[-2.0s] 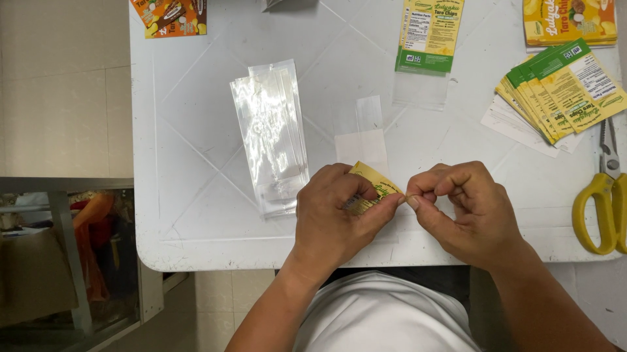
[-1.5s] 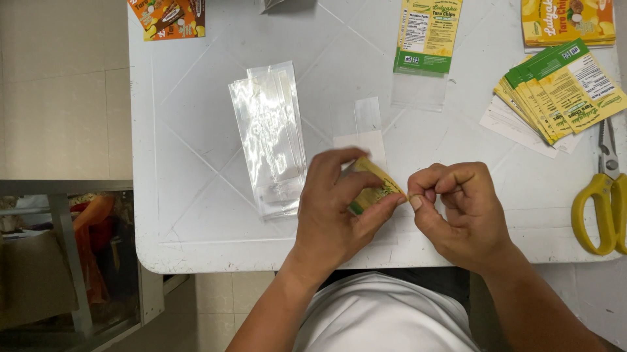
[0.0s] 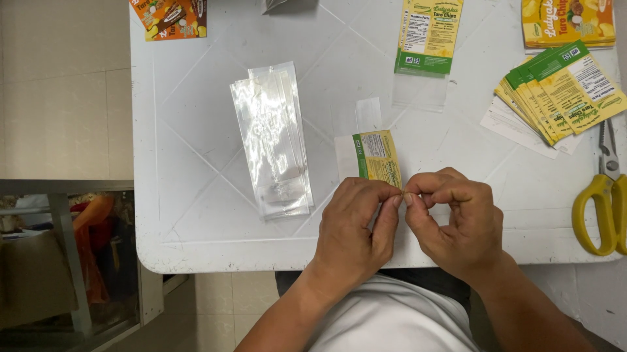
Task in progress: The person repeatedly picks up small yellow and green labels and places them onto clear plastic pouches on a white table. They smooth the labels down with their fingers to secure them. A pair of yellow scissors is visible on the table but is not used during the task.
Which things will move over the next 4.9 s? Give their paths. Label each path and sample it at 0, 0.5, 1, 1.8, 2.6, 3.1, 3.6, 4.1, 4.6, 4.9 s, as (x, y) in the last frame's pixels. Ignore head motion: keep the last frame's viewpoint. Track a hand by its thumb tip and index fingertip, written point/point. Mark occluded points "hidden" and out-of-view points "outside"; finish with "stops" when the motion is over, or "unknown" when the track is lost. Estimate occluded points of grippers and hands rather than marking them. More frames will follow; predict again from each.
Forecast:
yellow and green taro chips label: (377, 161) (371, 165) (379, 174) (386, 198) (362, 186) (361, 168) stops
left hand: (393, 198)/(396, 198) (396, 200)/(391, 207) (390, 210)/(390, 214) (387, 199)/(372, 173) (358, 183)/(332, 143) (353, 166)/(348, 154) (365, 177)/(353, 155) stops
right hand: (411, 199)/(439, 201) (412, 202)/(442, 201) (421, 196)/(456, 188) (388, 208)/(380, 210) (377, 183)/(384, 185) (377, 173)/(391, 176) stops

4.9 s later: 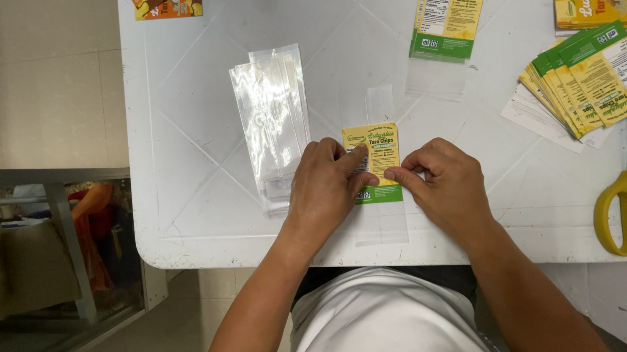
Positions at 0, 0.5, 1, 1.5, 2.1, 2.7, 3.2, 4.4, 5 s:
yellow and green taro chips label: (372, 163) (373, 163) (372, 164) (373, 165) (381, 162) (380, 146) (371, 164) (364, 187) (446, 17)
clear plastic pouch: (375, 165) (375, 165) (375, 165) (375, 165) (375, 165) (375, 165) (375, 165) (362, 188) (446, 27)
white label backing paper: hidden hidden hidden hidden hidden (385, 192) (304, 285) (254, 245) outside
left hand: (373, 175)/(363, 147) (372, 175)/(362, 148) (372, 176)/(363, 148) (370, 178)/(364, 150) (360, 150)/(326, 95) (368, 169)/(327, 106) (281, 292)/(243, 238) (245, 249)/(201, 215) (272, 9)/outside
right hand: (389, 168)/(405, 173) (393, 169)/(406, 171) (381, 156)/(402, 141) (371, 138)/(373, 134) (382, 135)/(379, 137) (380, 136)/(375, 132) (353, 185)/(369, 155) (425, 244)/(405, 226) (415, 113)/(439, 71)

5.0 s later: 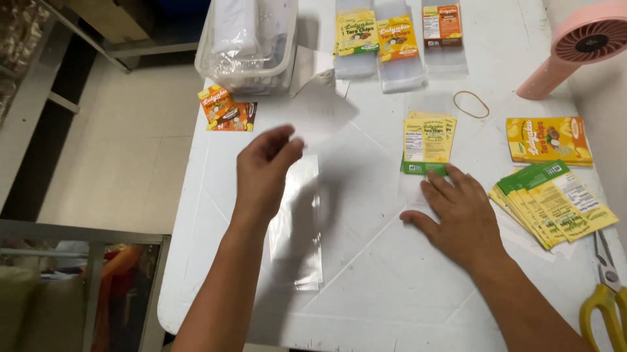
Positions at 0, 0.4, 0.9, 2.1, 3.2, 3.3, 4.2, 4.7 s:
white label backing paper: (318, 111) (328, 52) (325, 83) hidden hidden hidden hidden hidden
yellow and green taro chips label: (572, 199) (572, 199) (572, 199) (563, 197) (414, 302) (417, 287) (373, 288) (373, 288)
clear plastic pouch: hidden hidden hidden (384, 264) (371, 256) stops
left hand: (302, 141)/(291, 129) (329, 68)/(309, 76) (295, 157)/(267, 131) (379, 273)/(374, 247) (394, 284)/(408, 266) (382, 276)/(381, 269) (398, 289)/(379, 286) (399, 288)/(379, 290)
right hand: (404, 212)/(424, 183) (407, 206)/(417, 183) (410, 203)/(417, 187) (542, 219)/(590, 220) (418, 289)/(409, 262) (422, 279)/(425, 249) (413, 291)/(419, 277) (413, 294)/(426, 285)

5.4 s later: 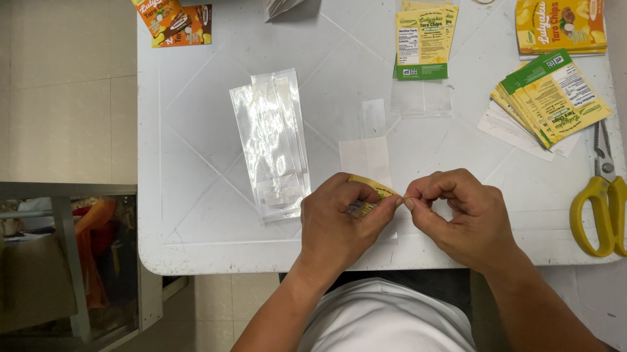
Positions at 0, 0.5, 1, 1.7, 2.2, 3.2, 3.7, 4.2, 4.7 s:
yellow and green taro chips label: (369, 198) (370, 196) (373, 194) (376, 185) (376, 170) (382, 174) (371, 187) (371, 184) (378, 195)
left hand: (398, 197)/(374, 205) (398, 196)/(375, 204) (399, 195)/(377, 205) (377, 199)/(383, 193) (398, 200)/(404, 199) (393, 202)/(395, 212) (358, 197)/(361, 202) (371, 194)/(375, 201) (378, 187)/(371, 174)
right hand: (410, 203)/(425, 199) (411, 200)/(426, 199) (413, 200)/(429, 192) (427, 188)/(458, 177) (414, 197)/(444, 191) (411, 198)/(436, 192) (418, 186)/(415, 157) (384, 227)/(373, 192) (380, 195)/(376, 194)

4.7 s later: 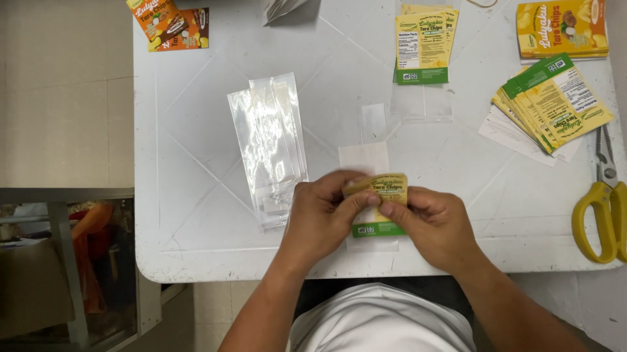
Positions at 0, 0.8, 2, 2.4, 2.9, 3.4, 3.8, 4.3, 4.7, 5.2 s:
yellow and green taro chips label: (379, 204) (367, 180) stops
left hand: (379, 197)/(372, 183) (362, 183)/(350, 166) (358, 189)/(350, 163) (359, 190)/(351, 163) (360, 190)/(352, 163) (358, 191)/(351, 164) stops
right hand: (380, 204)/(376, 203) (382, 185)/(401, 194) (383, 184)/(400, 190) (382, 185)/(401, 191) (382, 184)/(401, 191) (368, 170)/(397, 160) (380, 139)/(402, 141) (380, 138)/(403, 140) (379, 139)/(403, 140) (373, 205)/(395, 176)

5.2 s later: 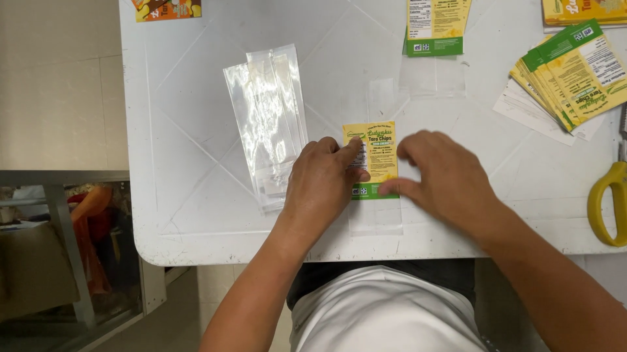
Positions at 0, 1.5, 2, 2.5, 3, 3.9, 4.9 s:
yellow and green taro chips label: (371, 160) (375, 161) (370, 169) (371, 195) (370, 195) (424, 17) (443, 9)
clear plastic pouch: (373, 158) (373, 158) (373, 158) (367, 189) (364, 191) (426, 21) (444, 14)
white label backing paper: hidden (350, 192) (279, 210) outside outside outside outside
clear plastic pouch: hidden hidden hidden hidden hidden (269, 140) (375, 165)
left hand: (360, 170)/(356, 142) (330, 205)/(294, 143) (259, 224)/(256, 228) (279, 40)/(266, 16) outside (285, 171)/(225, 123) (374, 202)/(363, 179)
right hand: (380, 186)/(403, 155) (382, 139)/(383, 140) (355, 209)/(353, 173) (354, 272)/(356, 228) (361, 237)/(360, 231) (438, 54)/(432, 37) (560, 106)/outside

